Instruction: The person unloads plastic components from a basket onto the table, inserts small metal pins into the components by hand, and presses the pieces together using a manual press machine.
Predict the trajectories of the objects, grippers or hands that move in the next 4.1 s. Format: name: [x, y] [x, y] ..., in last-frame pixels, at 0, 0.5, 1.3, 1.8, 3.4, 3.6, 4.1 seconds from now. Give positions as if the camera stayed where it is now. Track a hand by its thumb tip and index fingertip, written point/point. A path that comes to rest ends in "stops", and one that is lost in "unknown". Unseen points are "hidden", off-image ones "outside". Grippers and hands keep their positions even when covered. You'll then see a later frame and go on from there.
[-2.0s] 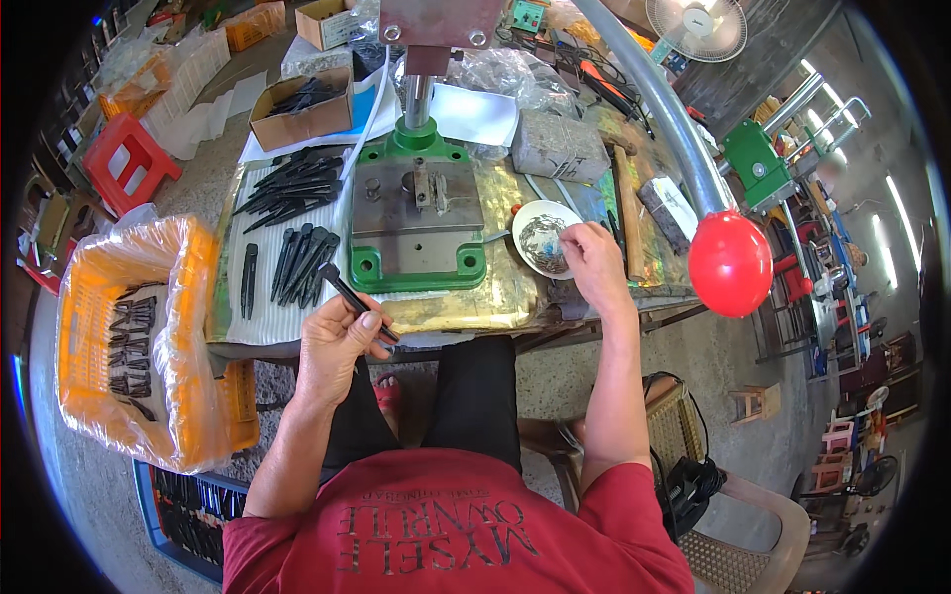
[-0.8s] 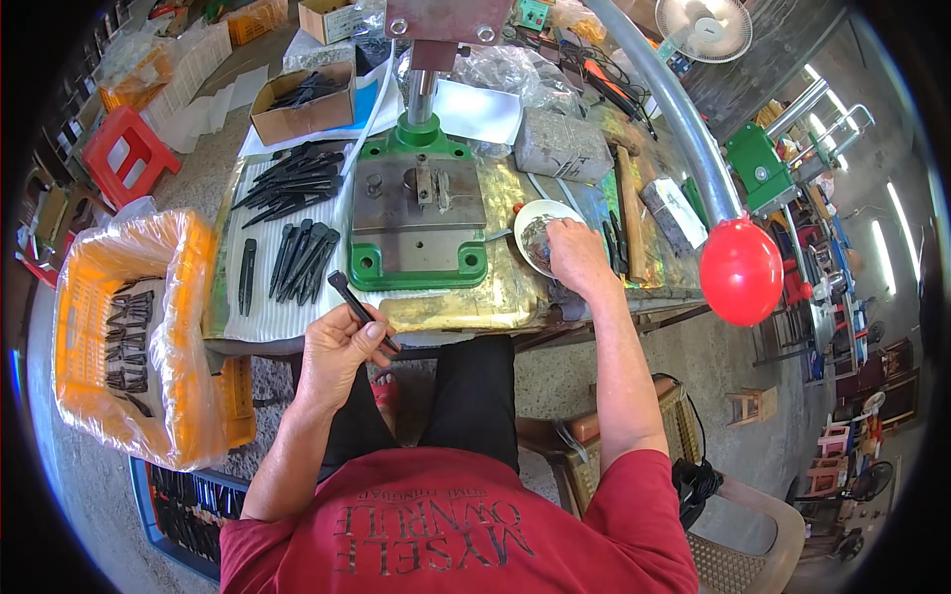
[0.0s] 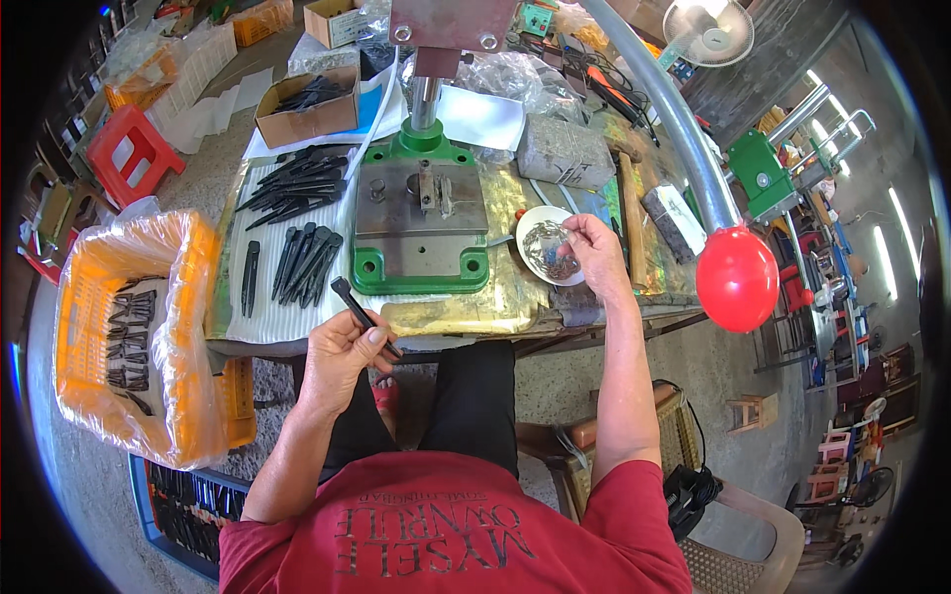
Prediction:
black plastic component: [364, 316] [389, 312] [437, 302] [427, 305] [349, 309] [334, 321] [306, 350]
small metal pin: [566, 230] [559, 240] [454, 316] [444, 321] hidden hidden hidden
left hand: [383, 328]/[386, 323] [408, 327]/[410, 320] [453, 318]/[452, 317] [444, 321]/[444, 322] [371, 320]/[374, 314] [355, 332]/[359, 323] [328, 361]/[330, 349]
right hand: [572, 236]/[569, 229] [559, 244]/[559, 233] [462, 317]/[479, 308] [455, 320]/[465, 315] [511, 323]/[518, 316] [509, 331]/[517, 324] [513, 347]/[519, 338]

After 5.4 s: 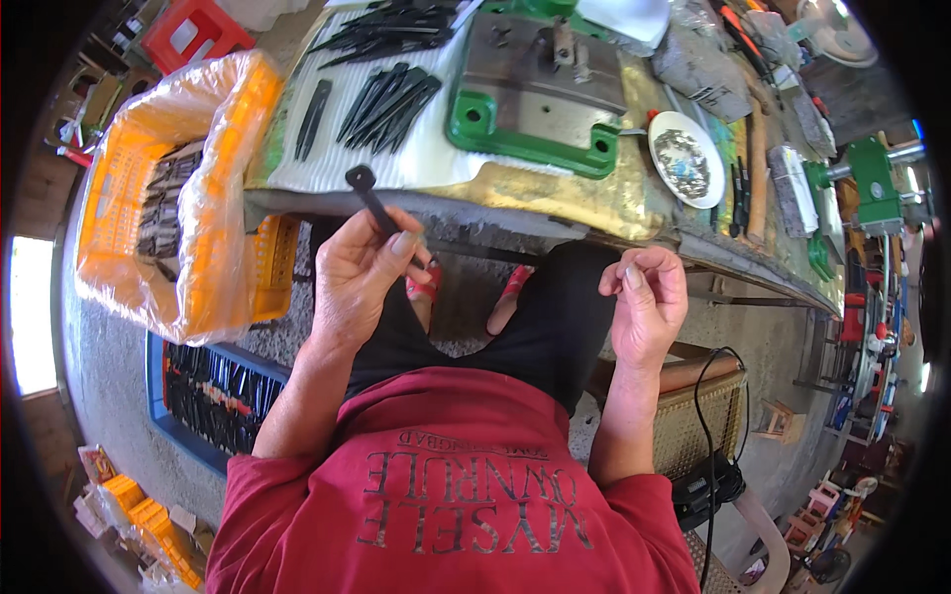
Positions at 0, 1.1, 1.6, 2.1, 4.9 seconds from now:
black plastic component: [385, 220] [420, 232] [427, 235] hidden [479, 228]
left hand: [409, 236]/[415, 222] [443, 250]/[447, 240] [449, 253]/[452, 242] unknown
right hand: [634, 268]/[645, 258] [681, 168]/[685, 165] [688, 171]/[690, 167] [684, 168]/[688, 164] [690, 169]/[691, 153]

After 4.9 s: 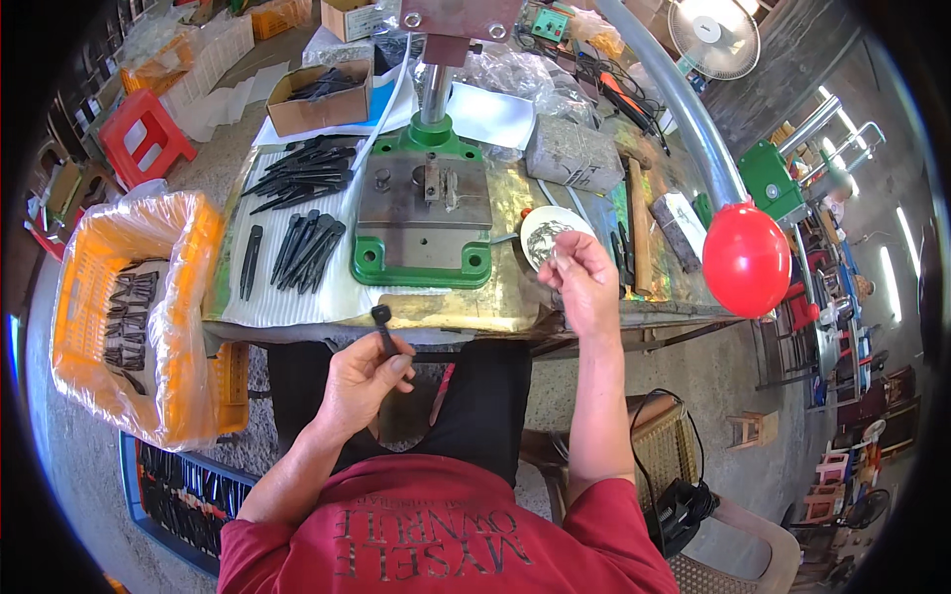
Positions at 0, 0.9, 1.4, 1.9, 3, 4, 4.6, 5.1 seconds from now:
black plastic component: [389, 345] [445, 323] [439, 326] [443, 326] [435, 332] [434, 333] [433, 335] [426, 334]
left hand: [406, 357]/[411, 351] [455, 344]/[457, 333] [452, 347]/[456, 339] [456, 348]/[460, 337] [448, 354]/[452, 342] [447, 354]/[451, 343] [445, 357]/[448, 346] [440, 357]/[444, 346]
right hand: [563, 255]/[562, 240] [565, 283]/[564, 270] [599, 241]/[601, 233] [602, 231]/[602, 228] [567, 241]/[564, 238] [579, 236]/[580, 231] [564, 246]/[567, 245] [568, 235]/[570, 231]

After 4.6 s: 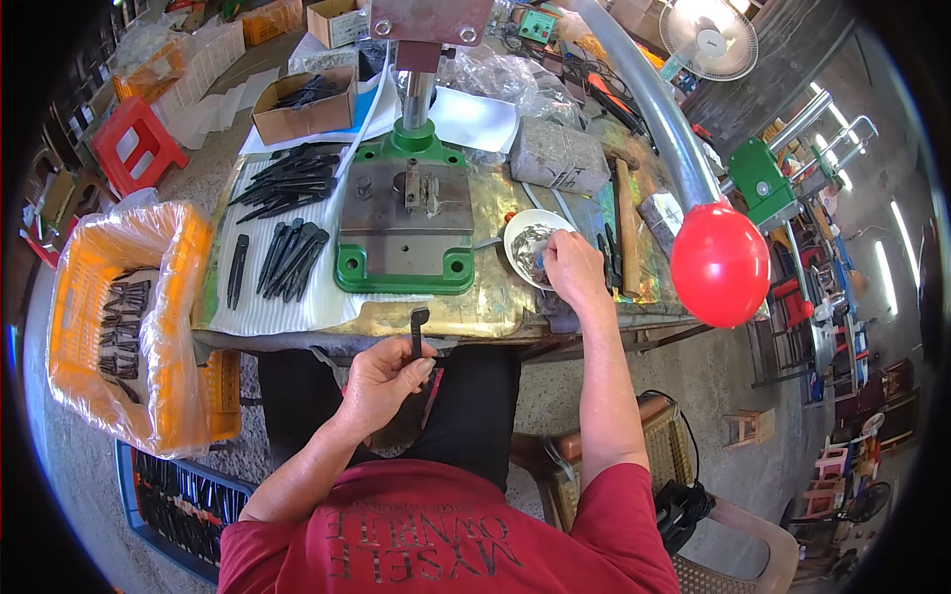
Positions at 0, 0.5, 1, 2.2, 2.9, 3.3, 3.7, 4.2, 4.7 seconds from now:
black plastic component: [416, 342] [409, 341] [411, 336] [384, 310] [372, 310] [361, 297] [363, 168] [398, 143] [393, 142]
small metal pin: hidden hidden [554, 234] [428, 347] [423, 336] hidden hidden hidden hidden
left hand: [428, 364]/[432, 353] [423, 364]/[427, 353] [424, 355]/[430, 344] [393, 318]/[406, 307] [388, 314]/[398, 311] [374, 299]/[384, 298] [381, 178]/[383, 177] [408, 153]/[407, 150] [405, 152]/[406, 147]
right hand: [549, 249]/[552, 248] [553, 238]/[555, 234] [554, 239]/[560, 232] [435, 343]/[450, 329] [432, 332]/[450, 309] [432, 329]/[440, 314] [451, 337]/[452, 325] [463, 340]/[463, 329] unknown

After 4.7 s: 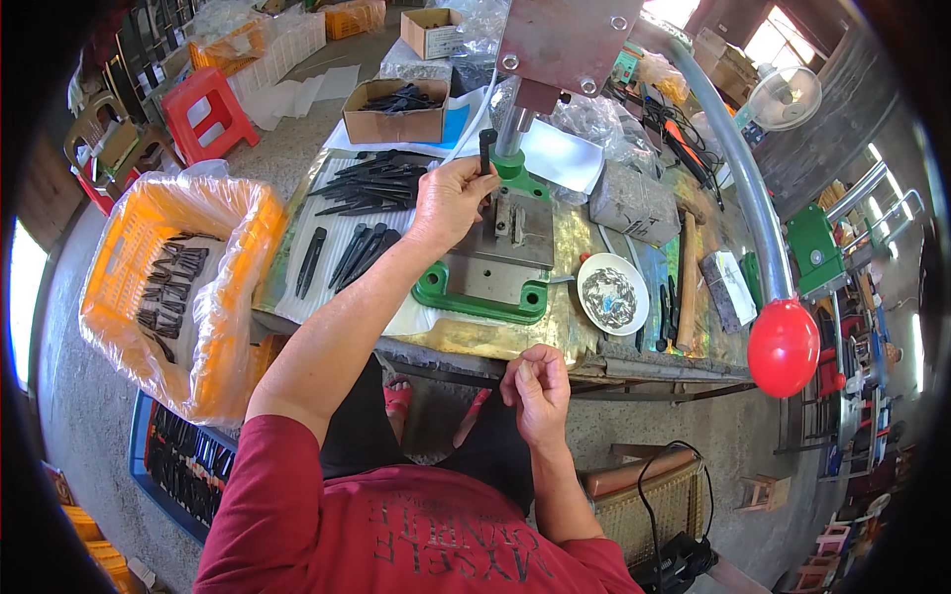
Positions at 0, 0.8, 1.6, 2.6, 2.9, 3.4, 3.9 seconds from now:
black plastic component: [486, 166] [509, 173] [514, 174] [514, 174] [510, 175] [511, 179] [496, 162]
metal press lever with red ball knob: [749, 196] [749, 196] [738, 175] [748, 162] [750, 158] [665, 181] [705, 169]
left hand: [496, 179]/[497, 173] [506, 186]/[505, 179] [506, 188]/[508, 179] [510, 191]/[510, 182] [511, 190]/[507, 182] [512, 194]/[506, 186] [501, 175]/[499, 178]

